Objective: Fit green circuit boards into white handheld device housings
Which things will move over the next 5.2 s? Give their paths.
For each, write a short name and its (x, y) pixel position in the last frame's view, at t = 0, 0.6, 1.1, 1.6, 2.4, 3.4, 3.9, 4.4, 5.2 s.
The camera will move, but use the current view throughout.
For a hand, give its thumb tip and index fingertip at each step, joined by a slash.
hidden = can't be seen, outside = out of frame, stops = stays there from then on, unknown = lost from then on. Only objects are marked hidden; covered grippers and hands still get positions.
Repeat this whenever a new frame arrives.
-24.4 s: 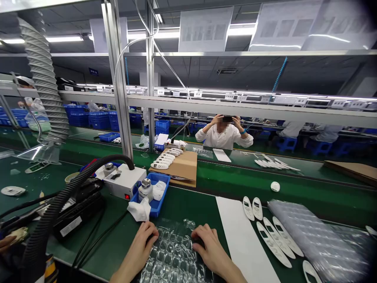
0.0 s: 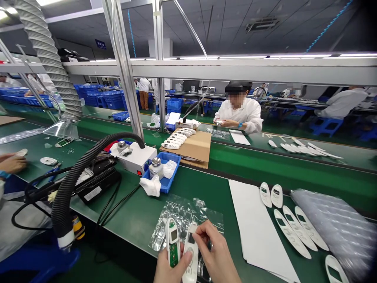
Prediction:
white device body with green circuit board: (173, 242) (125, 271) outside outside outside (135, 271) (185, 269) (249, 270) (249, 227)
white front cover with display window and buttons: (191, 253) (147, 265) (108, 276) (87, 272) (102, 274) (144, 268) (194, 271) (258, 273) (254, 229)

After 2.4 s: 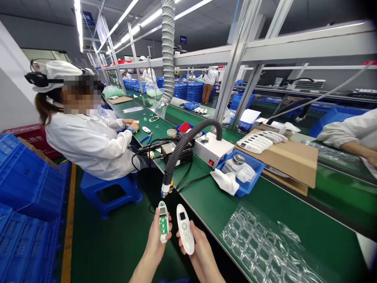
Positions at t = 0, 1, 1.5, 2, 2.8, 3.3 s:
white device body with green circuit board: (163, 222) (219, 250) outside outside outside outside
white front cover with display window and buttons: (185, 229) (228, 254) outside outside outside outside
left hand: (161, 208)/(168, 214) (232, 249)/(218, 231) unknown
right hand: (192, 219)/(180, 230) (233, 277)/(220, 246) outside outside outside outside

